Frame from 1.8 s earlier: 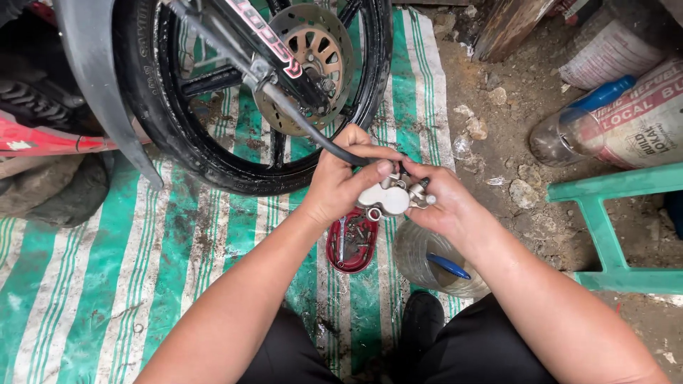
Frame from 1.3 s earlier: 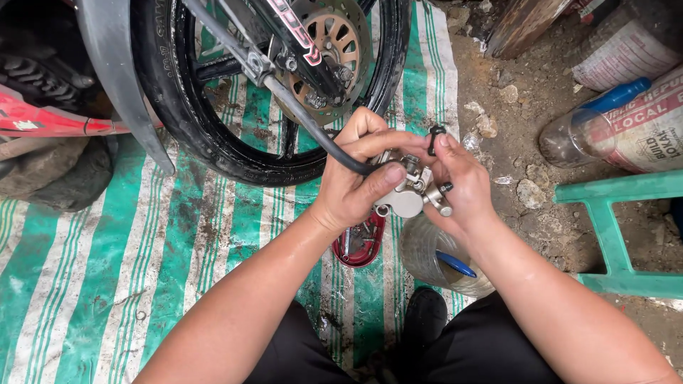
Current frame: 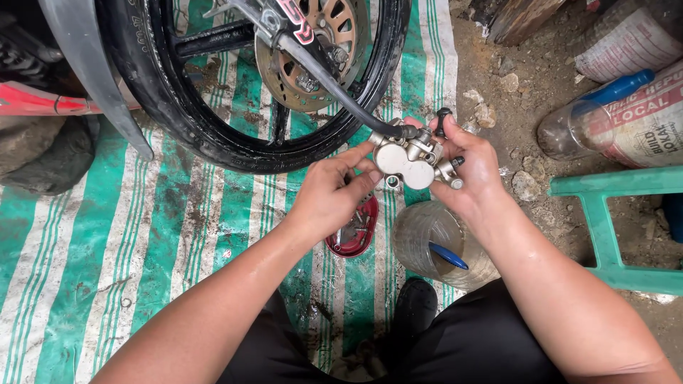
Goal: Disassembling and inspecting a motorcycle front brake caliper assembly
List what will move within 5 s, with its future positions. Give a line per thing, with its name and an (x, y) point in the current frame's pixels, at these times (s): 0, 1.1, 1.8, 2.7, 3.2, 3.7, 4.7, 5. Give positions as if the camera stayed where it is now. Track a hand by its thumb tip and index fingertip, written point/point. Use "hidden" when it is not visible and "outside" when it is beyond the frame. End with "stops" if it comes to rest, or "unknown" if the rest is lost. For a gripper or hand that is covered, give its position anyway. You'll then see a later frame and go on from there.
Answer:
silver brake caliper with hose: (411, 162) (410, 152) (414, 155) (413, 147) (414, 147) (419, 156) (376, 177) (355, 191)
small black rubber pin boot: (442, 121) (444, 122) (462, 106) (431, 105) (418, 110) hidden hidden (427, 131)
left hand: (373, 179)/(377, 153) (380, 174)/(386, 152) (383, 174)/(384, 137) (387, 168)/(380, 127) (392, 169)/(385, 131) (392, 169)/(389, 136) (382, 130)/(364, 161) (370, 147)/(353, 165)
right hand: (450, 115)/(434, 123) (457, 120)/(446, 124) (473, 101)/(452, 109) (438, 109)/(418, 112) (422, 121)/(415, 115) (430, 134)/(413, 122) (401, 159)/(395, 150) (432, 139)/(427, 122)

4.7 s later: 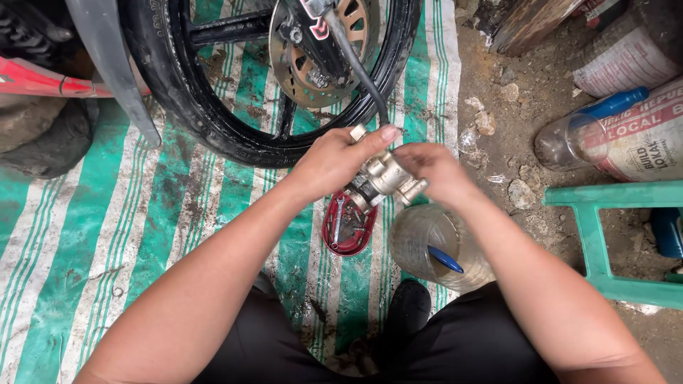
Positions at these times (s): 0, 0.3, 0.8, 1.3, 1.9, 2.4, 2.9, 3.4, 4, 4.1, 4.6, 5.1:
silver brake caliper with hose: (381, 177) (359, 190) (323, 208) (326, 209) (325, 207) (338, 212) stops
small black rubber pin boot: hidden (432, 135) (358, 189) (353, 197) (361, 187) (363, 172) (368, 168) (366, 175) (367, 180) (366, 180) (365, 178) (364, 174)
left hand: (391, 131)/(369, 162) (377, 148)/(358, 165) (341, 156)/(325, 184) (331, 146)/(333, 178) (330, 141)/(329, 178) (349, 202)/(337, 187) (346, 174)/(338, 195) (352, 170)/(335, 188) (348, 179)/(339, 186) (345, 182)/(335, 186) (350, 188)/(344, 182) (338, 183)/(340, 180)
right hand: (404, 162)/(398, 152) (437, 143)/(432, 126) (365, 190)/(359, 177) (350, 207)/(344, 190) (362, 198)/(353, 184) (362, 181)/(356, 169) (360, 176)/(355, 165) (366, 181)/(359, 172) (361, 183)/(351, 161) (364, 183)/(354, 163) (362, 184)/(359, 174) (365, 187)/(360, 169)

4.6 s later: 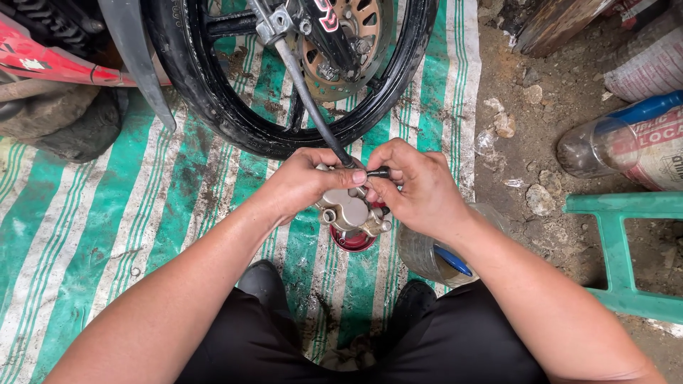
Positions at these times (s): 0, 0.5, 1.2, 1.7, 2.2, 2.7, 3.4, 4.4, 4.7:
small black rubber pin boot: (378, 173) (377, 169) (375, 160) (369, 164) (372, 169) (379, 167) (365, 173) (358, 179) (357, 181)
left hand: (363, 183)/(357, 177) (351, 178)/(354, 175) (370, 182)/(365, 164) (361, 175)/(358, 164) (358, 179)/(359, 166) (360, 189)/(362, 168) (358, 190)/(358, 175) (349, 181)/(349, 172) (350, 182)/(349, 172)
right hand: (375, 179)/(372, 169) (377, 182)/(373, 164) (374, 170)/(373, 152) (364, 185)/(365, 168) (380, 178)/(374, 158) (384, 177)/(383, 154) (367, 181)/(379, 148) (367, 178)/(364, 169) (367, 177)/(363, 172)

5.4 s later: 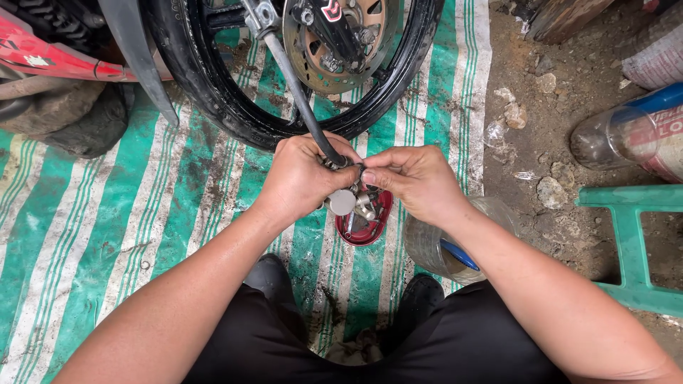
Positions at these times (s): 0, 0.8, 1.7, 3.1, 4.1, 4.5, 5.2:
small black rubber pin boot: (362, 169) (389, 171) (368, 165) (383, 166) (368, 187) (366, 188) (361, 191)
left hand: (353, 175)/(355, 167) (358, 179)/(357, 165) (363, 178)/(367, 158) (360, 173)/(363, 164) (365, 132)/(358, 171) (361, 130)/(355, 172) (357, 127)/(353, 170)
right hand: (369, 177)/(365, 167) (386, 175)/(377, 168) (374, 176)/(370, 169) (375, 172)/(369, 169) (374, 182)/(375, 184) (367, 190)/(369, 196) (356, 197)/(364, 190)

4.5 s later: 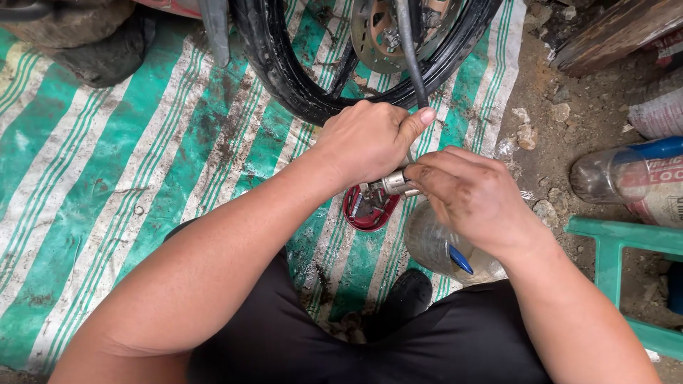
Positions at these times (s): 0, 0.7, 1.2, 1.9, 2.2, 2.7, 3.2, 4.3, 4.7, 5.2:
small black rubber pin boot: (412, 171) (405, 174) (404, 173) (413, 177) (416, 171) (404, 168) (422, 154) (415, 150) (416, 153) (414, 165)
left hand: (425, 110)/(398, 154) (420, 107)/(395, 152) (420, 106)/(396, 152) (422, 104)/(398, 149) (420, 103)/(396, 152) (414, 104)/(388, 152) (415, 147)/(400, 147) (410, 155)/(409, 147) (408, 157)/(401, 150) (407, 172)/(408, 155)
right hand: (415, 172)/(413, 179) (399, 177)/(407, 173) (403, 175)/(391, 171) (409, 179)/(401, 175) (410, 170)/(404, 166) (415, 165)/(409, 170) (433, 160)/(428, 150) (419, 153)/(421, 143) (420, 152)/(416, 148) (420, 157)/(415, 154)

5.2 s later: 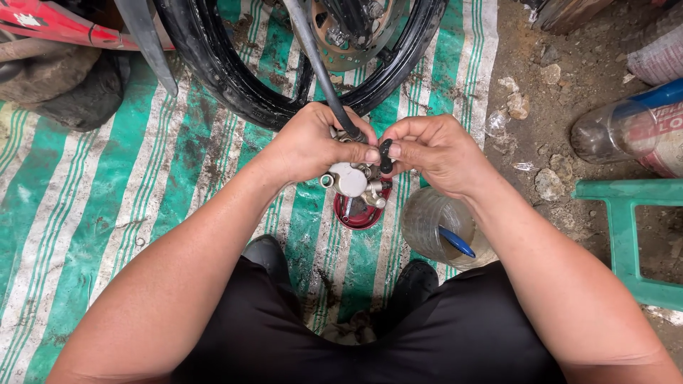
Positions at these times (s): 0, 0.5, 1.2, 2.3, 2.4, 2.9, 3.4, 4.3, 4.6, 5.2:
small black rubber pin boot: (385, 156) (383, 151) (382, 152) hidden hidden hidden hidden hidden (349, 176) (362, 166)
left hand: (375, 165)/(374, 147) (378, 158)/(372, 142) (382, 155)/(377, 139) (374, 150)/(366, 137) (377, 145)/(367, 140) (372, 112)/(363, 125) (363, 105)/(350, 121) (361, 106)/(356, 119) (363, 108)/(360, 124) (364, 105)/(358, 113)
right hand: (389, 148)/(384, 145) (385, 145)/(382, 142) (388, 145)/(382, 143) (375, 152)/(373, 145) (379, 149)/(377, 143) (373, 158)/(372, 162) (374, 174)/(356, 171) (364, 174)/(352, 176) (361, 170)/(354, 174) (358, 169)/(352, 173)

